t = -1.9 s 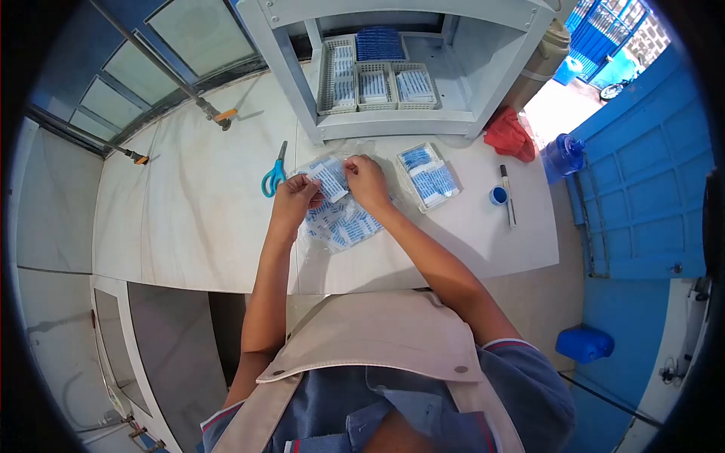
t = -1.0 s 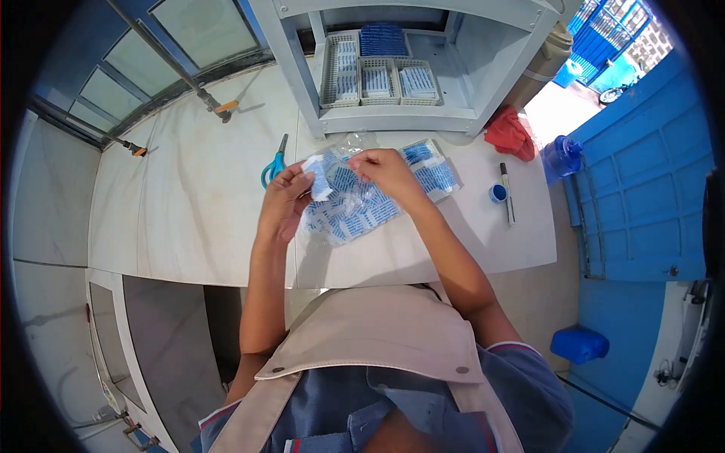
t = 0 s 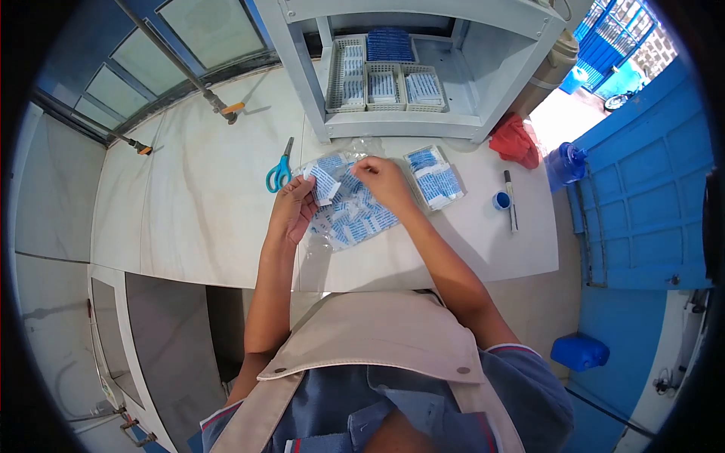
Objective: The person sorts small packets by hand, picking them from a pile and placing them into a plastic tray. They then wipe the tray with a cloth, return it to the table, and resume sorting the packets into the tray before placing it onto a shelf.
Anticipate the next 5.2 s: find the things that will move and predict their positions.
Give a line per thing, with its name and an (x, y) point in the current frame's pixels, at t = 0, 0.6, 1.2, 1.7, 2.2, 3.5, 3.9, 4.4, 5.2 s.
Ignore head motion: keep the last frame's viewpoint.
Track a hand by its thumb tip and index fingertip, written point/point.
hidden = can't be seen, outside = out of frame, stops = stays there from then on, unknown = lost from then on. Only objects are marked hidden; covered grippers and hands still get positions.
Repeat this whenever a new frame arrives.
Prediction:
small stack of blue-and-white packets: (323, 185) (338, 180) (357, 185) (381, 182) (391, 187) (386, 192) (395, 190) (391, 189) (395, 185)
blue-and-white printed sachet: hidden hidden hidden hidden hidden (433, 186) (435, 187) (450, 179) (430, 178)
left hand: (311, 177)/(316, 176) (329, 175)/(334, 168) (348, 176)/(353, 169) (369, 175)/(363, 154) (381, 180)/(385, 162) (376, 185)/(380, 166) (386, 185)/(389, 165) (382, 182)/(385, 164) (386, 178)/(390, 159)
right hand: (354, 172)/(356, 169) (380, 169)/(378, 168) (393, 181)/(386, 174) (389, 203)/(397, 180) (461, 177)/(470, 168) (446, 195)/(448, 183) (456, 193)/(449, 182) (469, 193)/(467, 185) (436, 189)/(440, 164)

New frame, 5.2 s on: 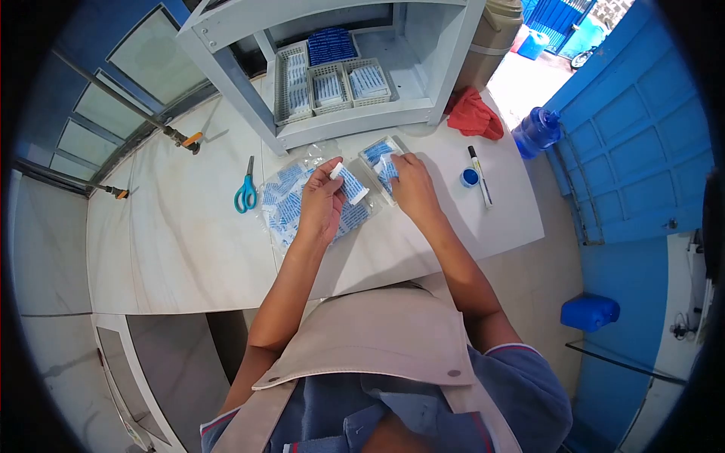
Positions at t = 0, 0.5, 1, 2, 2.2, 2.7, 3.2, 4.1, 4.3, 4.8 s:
small stack of blue-and-white packets: (350, 183) (349, 185) (350, 187) (405, 166) (403, 168) (396, 176) stops
left hand: (340, 178)/(341, 159) (339, 179)/(340, 161) (339, 181)/(340, 162) (398, 161)/(397, 146) (395, 162)/(394, 150) (358, 158)/(357, 149) (381, 181)/(377, 165) (373, 163)/(370, 159) (374, 164)/(371, 152) (378, 163)/(371, 145)
right hand: (396, 179)/(395, 153) (403, 174)/(395, 163) (396, 166)/(391, 157) (423, 176)/(420, 167) (414, 180)/(412, 170) (398, 139)/(395, 134) (389, 149)/(385, 147) (393, 154)/(386, 138) (392, 153)/(384, 139) (398, 154)/(387, 142)

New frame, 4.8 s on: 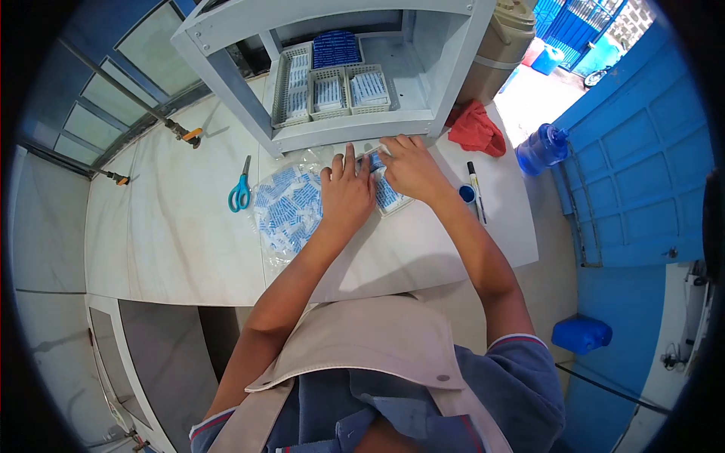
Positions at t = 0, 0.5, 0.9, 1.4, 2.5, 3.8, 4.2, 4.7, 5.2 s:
small stack of blue-and-white packets: hidden hidden (294, 202) (277, 193) (268, 210) (264, 228) (280, 226) (275, 217) (270, 209)
left hand: (371, 175)/(365, 156) (268, 216)/(272, 198) (295, 211)/(290, 197) (266, 199)/(271, 194) (256, 204)/(255, 204) (249, 220)/(267, 211) (269, 213)/(280, 204) (268, 203)/(268, 188) (277, 204)/(276, 199)
right hand: (392, 167)/(382, 153) (305, 200)/(296, 195) (305, 201)/(301, 194) (287, 192)/(290, 188) (294, 184)/(296, 178) (303, 190)/(302, 187) (294, 198)/(294, 190) (289, 200)/(292, 197) (299, 180)/(302, 177)

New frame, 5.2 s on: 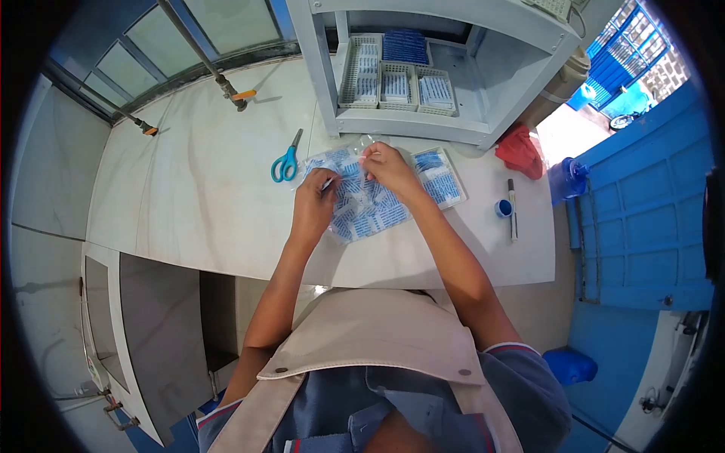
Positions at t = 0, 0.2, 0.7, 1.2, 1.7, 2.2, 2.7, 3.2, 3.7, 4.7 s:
small stack of blue-and-white packets: (328, 183) (332, 183) (329, 171) (301, 166) (323, 188) (323, 171) (347, 181) (360, 182) (354, 183) (391, 187)
blue-and-white printed sachet: hidden hidden hidden hidden (358, 165) (372, 153) (356, 156) hidden hidden hidden
left hand: (337, 180)/(336, 175) (336, 183)/(335, 178) (337, 168)/(333, 166) (307, 156)/(312, 152) (322, 173)/(327, 169) (318, 154)/(326, 157) (344, 169)/(349, 167) (344, 174)/(351, 163) (332, 162)/(361, 165) (370, 163)/(394, 170)
right hand: (360, 161)/(362, 159) (356, 168)/(354, 160) (362, 161)/(361, 158) (358, 160)/(360, 158) (362, 158)/(366, 158) (383, 128)/(383, 124) (356, 156)/(360, 136) (361, 164)/(362, 147) (361, 169)/(366, 164) (404, 169)/(403, 173)

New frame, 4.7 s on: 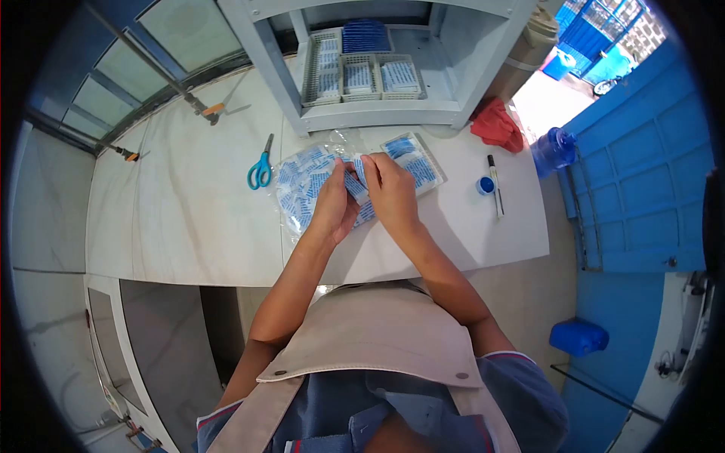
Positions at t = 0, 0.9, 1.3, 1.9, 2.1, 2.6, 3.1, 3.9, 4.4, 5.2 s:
small stack of blue-and-white packets: (357, 179) (424, 161) (423, 168) (415, 170) stops
blue-and-white printed sachet: hidden hidden hidden hidden hidden (322, 185) (305, 166) (303, 186) (300, 185) (342, 177)
left hand: (335, 158)/(360, 162) (415, 140)/(417, 143) (412, 154)/(412, 149) (322, 177)/(326, 168) (294, 189)/(298, 176) (318, 194)/(313, 183) (296, 169)/(297, 175) (290, 170)/(294, 178) (286, 167)/(292, 176) (330, 169)/(338, 173)
right hand: (368, 160)/(369, 164) (433, 172)/(434, 154) (424, 180)/(435, 165) (403, 165)/(404, 157) (331, 171)/(327, 160) (326, 196)/(320, 182) (313, 156)/(313, 161) (309, 182)/(303, 173) (311, 187)/(304, 175) (345, 174)/(346, 163)

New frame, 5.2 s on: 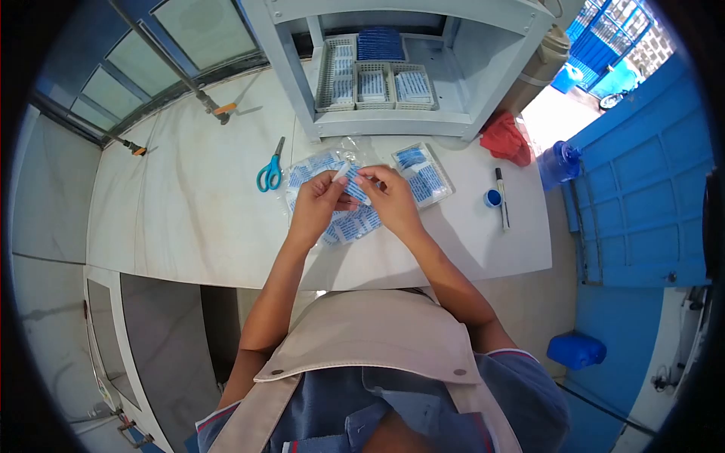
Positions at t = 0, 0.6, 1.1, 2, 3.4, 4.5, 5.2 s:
blue-and-white printed sachet: (355, 185) (424, 182) stops
small stack of blue-and-white packets: hidden hidden hidden (299, 187) (291, 199) (304, 195) (314, 193)
left hand: (344, 176)/(351, 180) (328, 189)/(330, 185) (322, 205)/(314, 189) (305, 198)/(301, 197) (297, 198)/(296, 179) (304, 193)/(309, 187) (287, 180)/(308, 169)
right hand: (358, 181)/(359, 171) (423, 188)/(428, 184) (337, 207)/(337, 183) (339, 172)/(341, 168) (339, 179)/(348, 180) (334, 189)/(332, 183) (330, 193)/(332, 197)

